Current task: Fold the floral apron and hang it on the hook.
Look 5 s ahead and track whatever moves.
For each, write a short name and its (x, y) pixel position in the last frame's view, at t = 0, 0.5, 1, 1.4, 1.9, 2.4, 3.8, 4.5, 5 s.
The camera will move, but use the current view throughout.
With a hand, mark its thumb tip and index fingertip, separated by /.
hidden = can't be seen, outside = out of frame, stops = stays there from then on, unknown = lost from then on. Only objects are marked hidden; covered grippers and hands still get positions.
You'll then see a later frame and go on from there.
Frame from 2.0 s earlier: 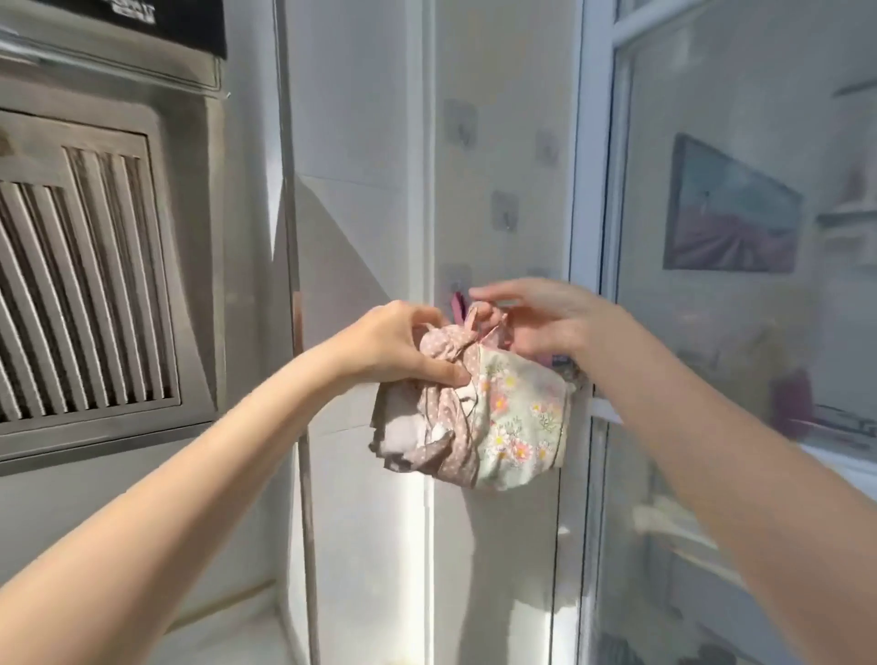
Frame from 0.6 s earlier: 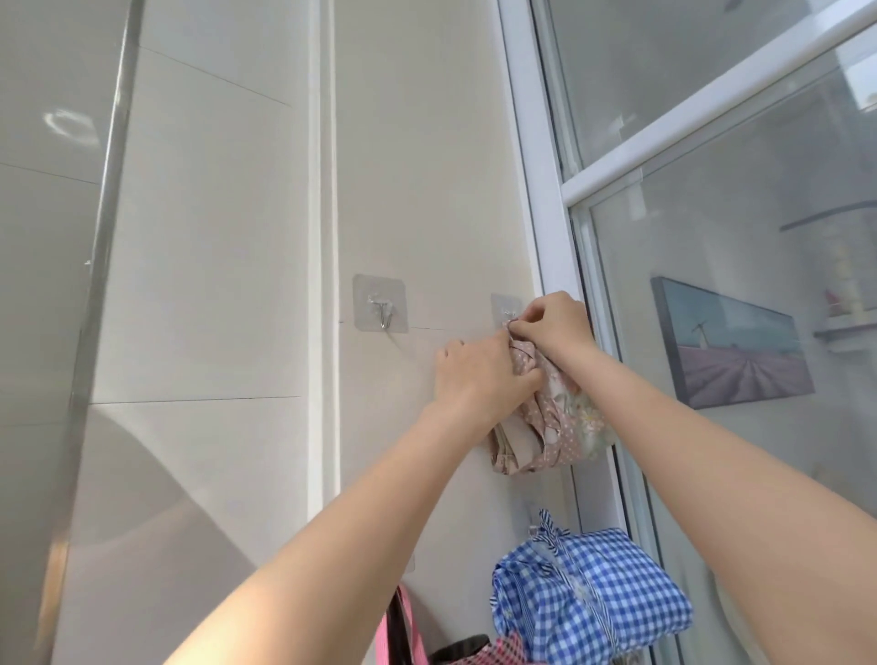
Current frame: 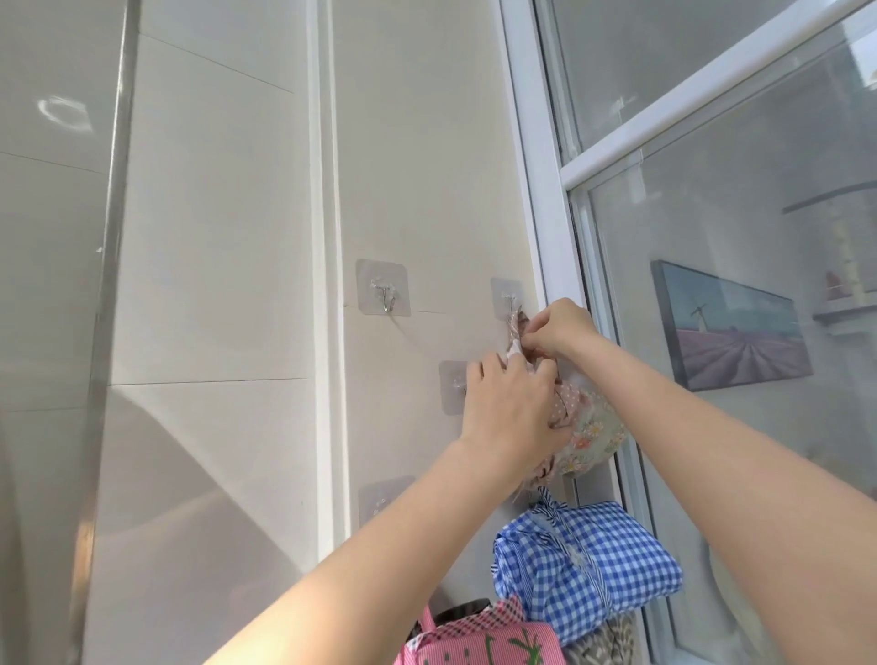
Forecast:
floral apron with pink dotted straps: (571, 418) (591, 414) (601, 492) (531, 506) (303, 377) (266, 586) (257, 544) (178, 589) hidden
left hand: (567, 410)/(540, 367) (554, 447)/(571, 398) (542, 480)/(563, 460) (462, 497)/(490, 465) (201, 423)/(130, 403) outside/(284, 664) outside/(205, 545) outside/(85, 643) unknown
right hand: (531, 345)/(524, 346) (524, 278)/(536, 302) (532, 288)/(516, 270) (503, 413)/(511, 412) (492, 447)/(498, 456) (445, 362)/(449, 352) (451, 481)/(441, 481) (437, 537)/(416, 554) unknown

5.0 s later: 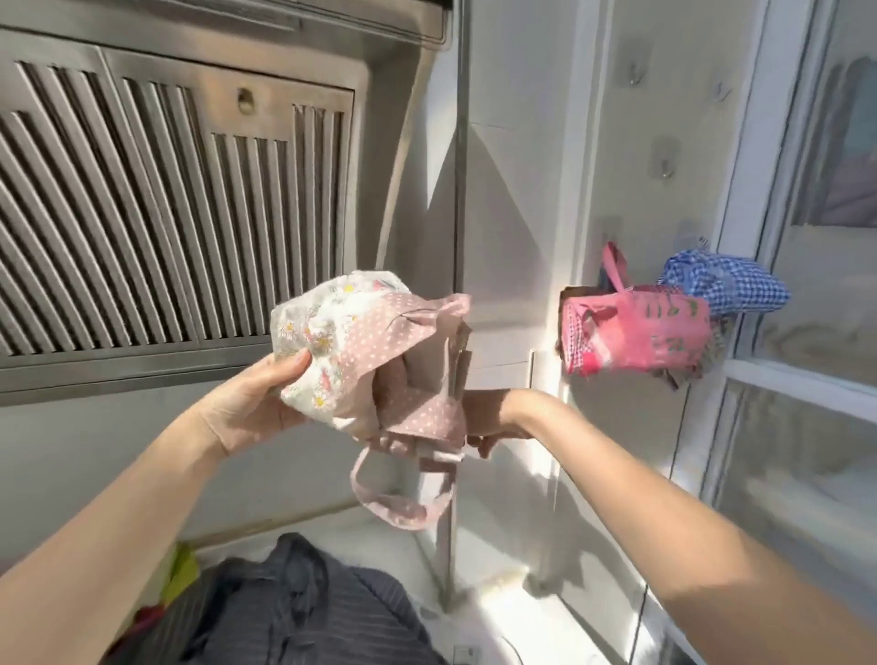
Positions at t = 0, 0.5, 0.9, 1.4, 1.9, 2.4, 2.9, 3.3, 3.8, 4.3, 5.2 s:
floral apron with pink dotted straps: (377, 359) (191, 396) (224, 391) (291, 358) (265, 367) (281, 377) (294, 444) (315, 478) (322, 480) (281, 490) (330, 468)
left hand: (308, 360)/(348, 351) (162, 408)/(178, 398) (191, 398)/(213, 393) (222, 386)/(254, 369) (242, 418)/(276, 410) (201, 431)/(209, 439) (245, 367)/(251, 368) (251, 438)/(257, 442) (269, 448)/(271, 458) (252, 458)/(250, 465) (284, 443)/(298, 424)
right hand: (455, 431)/(451, 442) (378, 408)/(382, 420) (289, 474)/(255, 525) (363, 379)/(351, 395) (296, 373)/(282, 309) (293, 361)/(300, 333) (272, 400)/(260, 400) (285, 431)/(304, 419) (299, 436)/(328, 420) (240, 454)/(274, 429) (326, 415)/(357, 410)

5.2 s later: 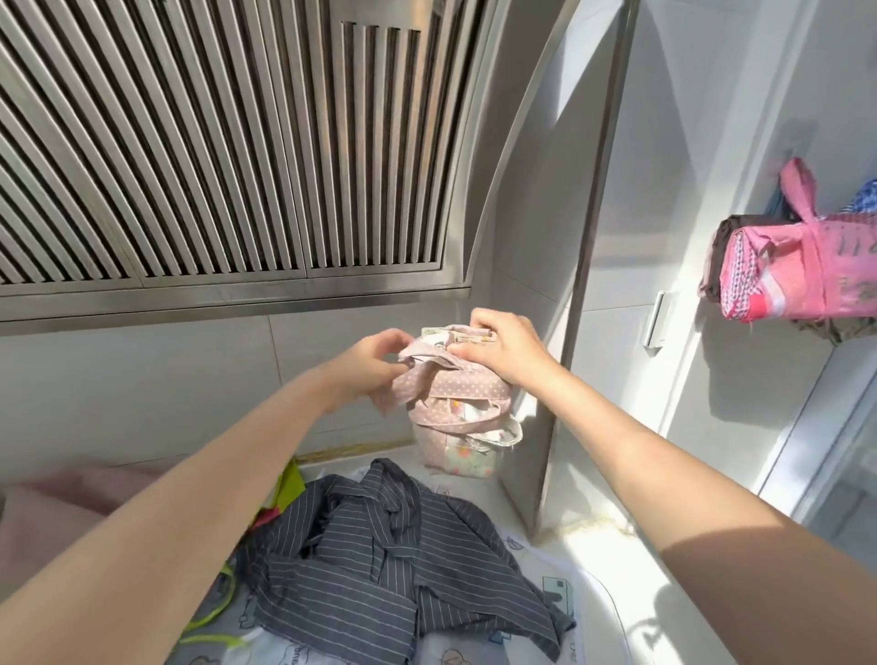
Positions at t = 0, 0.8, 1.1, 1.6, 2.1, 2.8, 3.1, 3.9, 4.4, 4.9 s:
floral apron with pink dotted straps: (455, 402) (442, 407) (443, 381) (454, 356) (416, 321) (428, 356) (417, 373) (506, 388) (547, 379) (550, 367)
left hand: (408, 374)/(418, 356) (437, 369)/(416, 366) (407, 332)/(393, 366) (427, 306)/(447, 358) (397, 302)/(427, 319) (426, 318)/(437, 338) (410, 337)/(428, 360) (485, 341)/(485, 309) (526, 316)/(528, 328) (529, 320)/(521, 329)
right hand: (449, 349)/(485, 345) (452, 335)/(466, 339) (440, 313)/(483, 313) (470, 284)/(512, 298) (453, 304)/(448, 276) (458, 335)/(466, 333) (462, 369)/(461, 358) (476, 342)/(474, 345) (536, 317)/(538, 320) (542, 309)/(569, 331)

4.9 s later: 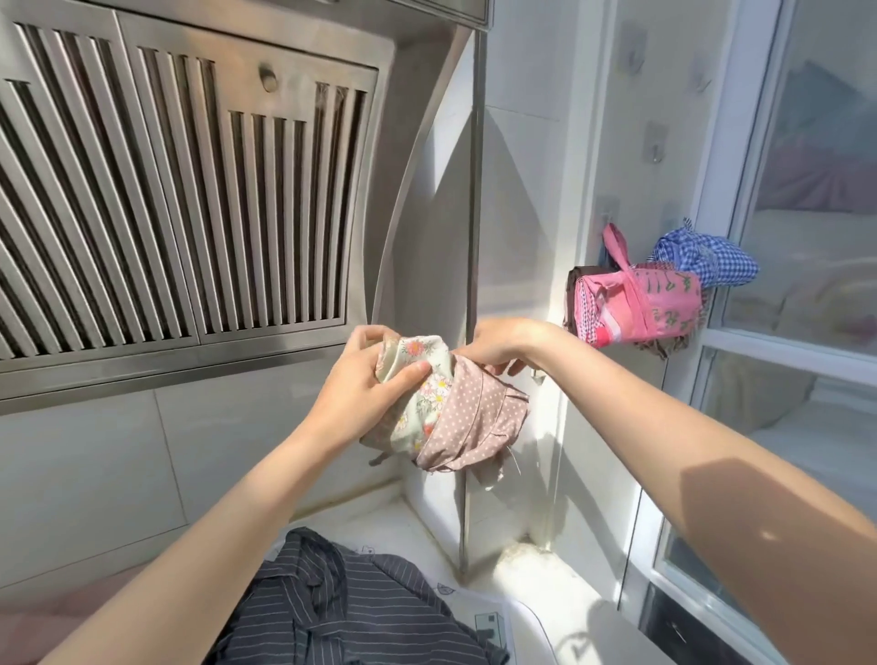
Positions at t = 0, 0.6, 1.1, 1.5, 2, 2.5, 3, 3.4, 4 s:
floral apron with pink dotted straps: (449, 406) (505, 377) (610, 212) (705, 212) (706, 210) (683, 189) (668, 196) (666, 193) (662, 200)
left hand: (425, 367)/(420, 375) (520, 320)/(488, 339) (668, 140)/(608, 165) (742, 138)/(702, 159) (721, 154)/(694, 187) (671, 157)/(651, 183) (660, 162)/(648, 190) (660, 150)/(639, 176) (655, 161)/(638, 189)
right hand: (438, 355)/(464, 371) (517, 346)/(527, 348) (620, 170)/(635, 172) (709, 180)/(726, 181) (705, 162)/(707, 164) (708, 150)/(689, 143) (678, 148)/(667, 163) (667, 139)/(661, 144) (657, 155)/(656, 161)

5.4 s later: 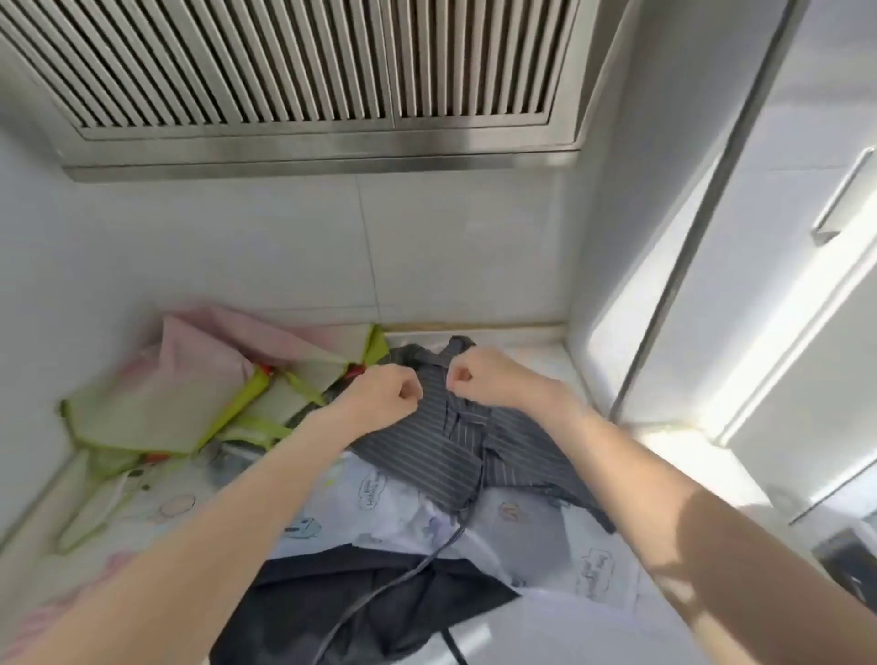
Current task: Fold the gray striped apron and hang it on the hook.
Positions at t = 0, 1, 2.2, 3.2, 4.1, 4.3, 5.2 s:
gray striped apron: (459, 432) (396, 346) (219, 396) (370, 355) (414, 233) (446, 345) (438, 434)
left hand: (411, 396)/(419, 397) (350, 241)/(338, 267) outside/(72, 51) (176, 167)/(198, 142) (193, 166)/(216, 147) (253, 403)/(264, 397) (308, 467)/(301, 455)
right hand: (459, 381)/(455, 392) (363, 141)/(397, 164) outside outside (574, 68)/(560, 78) (519, 389)/(533, 385) (527, 433)/(521, 426)

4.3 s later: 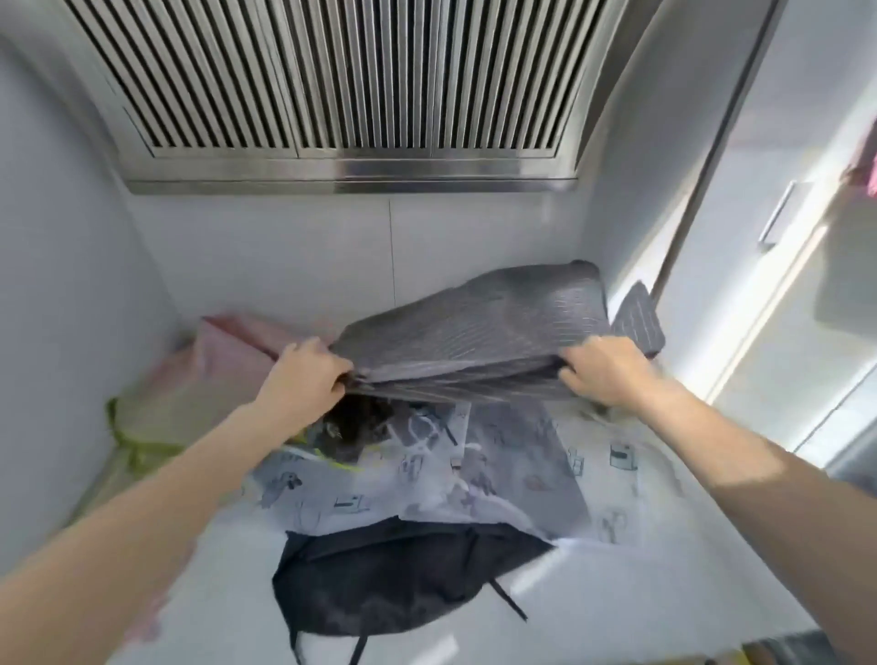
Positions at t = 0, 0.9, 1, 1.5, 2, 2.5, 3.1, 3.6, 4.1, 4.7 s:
gray striped apron: (480, 336) (453, 431) (450, 439) (448, 437) (446, 428) (447, 405) (468, 466) (468, 466) (467, 446) (486, 496)
left hand: (335, 380)/(341, 376) (352, 452)/(342, 443) (372, 434)/(373, 410) (439, 517)/(449, 465) (391, 480)/(404, 473) (406, 426)/(404, 432) (438, 554)/(445, 519) (419, 382)/(427, 372) (459, 361)/(466, 341) (410, 414)/(416, 403)
right hand: (558, 360)/(565, 360) (542, 415)/(535, 410) (534, 422)/(527, 412) (601, 451)/(633, 473) (582, 421)/(589, 414) (570, 475)/(561, 467) (605, 521)/(596, 488) (500, 375)/(492, 358) (477, 346)/(476, 344) (569, 401)/(559, 401)

